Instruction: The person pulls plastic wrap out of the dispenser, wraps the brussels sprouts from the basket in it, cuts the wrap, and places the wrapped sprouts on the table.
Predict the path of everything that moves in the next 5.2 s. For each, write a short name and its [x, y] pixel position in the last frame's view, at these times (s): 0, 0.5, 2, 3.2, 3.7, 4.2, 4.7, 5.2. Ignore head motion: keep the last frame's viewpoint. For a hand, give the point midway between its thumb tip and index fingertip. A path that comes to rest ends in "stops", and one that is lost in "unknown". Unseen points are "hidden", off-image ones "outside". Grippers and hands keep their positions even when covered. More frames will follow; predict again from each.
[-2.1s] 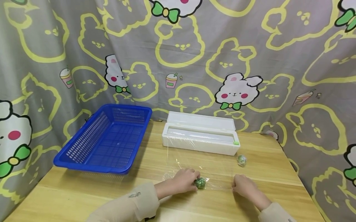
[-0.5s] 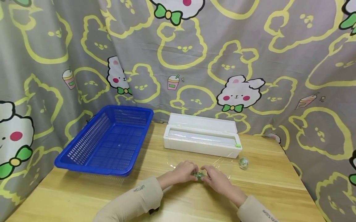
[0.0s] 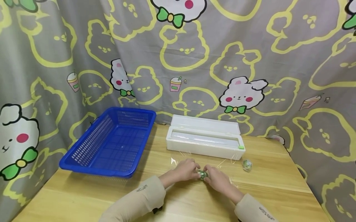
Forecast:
brussels sprout: [203, 175] [202, 171] [202, 162] stops
sheet of clear plastic wrap: [204, 165] [201, 160] [199, 155] [201, 154] [206, 157] [206, 160] [212, 156] [212, 156]
left hand: [201, 175] [200, 173] [201, 163] [201, 159] [201, 160] [200, 162] [202, 165] [225, 154]
right hand: [205, 178] [205, 173] [205, 165] [208, 161] [224, 159] [244, 145] [241, 149] [241, 149]

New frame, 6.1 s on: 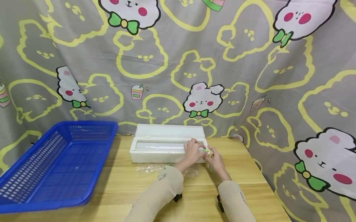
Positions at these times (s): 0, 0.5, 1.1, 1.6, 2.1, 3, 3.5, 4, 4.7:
green slide cutter of the dispenser: [207, 150] [207, 151] [205, 150] [204, 150] [202, 150] [170, 149] [156, 149] [146, 147] [133, 146]
left hand: [207, 152] [206, 151] [205, 151] [203, 151] [202, 151] [170, 150] [155, 149] unknown

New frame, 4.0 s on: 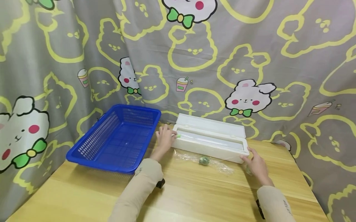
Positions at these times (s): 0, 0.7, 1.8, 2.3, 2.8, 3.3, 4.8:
green slide cutter of the dispenser: [186, 138] [174, 134] hidden [174, 136] stops
right hand: [246, 152] [246, 152] [241, 155] [242, 160] [240, 163] [239, 167] [231, 173]

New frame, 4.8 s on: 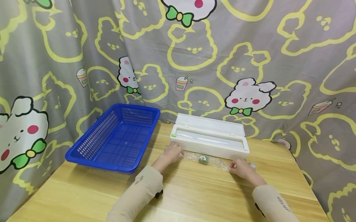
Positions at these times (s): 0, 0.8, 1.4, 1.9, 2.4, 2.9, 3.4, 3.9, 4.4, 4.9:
brussels sprout: [204, 160] [205, 159] [205, 158] [205, 166] [203, 178] [203, 180] stops
sheet of clear plastic wrap: [205, 160] [205, 159] [205, 158] [205, 167] [204, 184] [205, 187] [204, 187] [203, 183] [203, 176] [203, 174]
left hand: [183, 158] [201, 159] [202, 159] [204, 165] [204, 177] [203, 175] [205, 180] [205, 180] [202, 180] [201, 180]
right hand: [231, 172] [210, 161] [207, 161] [208, 171] [206, 184] [209, 189] [208, 197] [205, 195] [208, 183] [207, 179]

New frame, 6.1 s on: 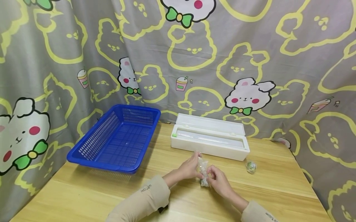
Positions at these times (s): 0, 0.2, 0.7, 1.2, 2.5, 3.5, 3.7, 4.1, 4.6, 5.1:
sheet of clear plastic wrap: [203, 173] [203, 173] [203, 173] [203, 173] [206, 178] [207, 179] [206, 179] [207, 180] [205, 182] [204, 187]
left hand: [204, 168] [203, 168] [203, 177] [204, 177] [204, 181] [207, 179] [206, 179] stops

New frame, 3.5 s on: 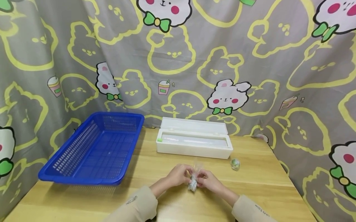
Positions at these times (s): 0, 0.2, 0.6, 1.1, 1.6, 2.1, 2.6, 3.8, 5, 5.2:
sheet of clear plastic wrap: [194, 181] [193, 181] [194, 182] [193, 184] [192, 189] [193, 188] [193, 188] [198, 184] stops

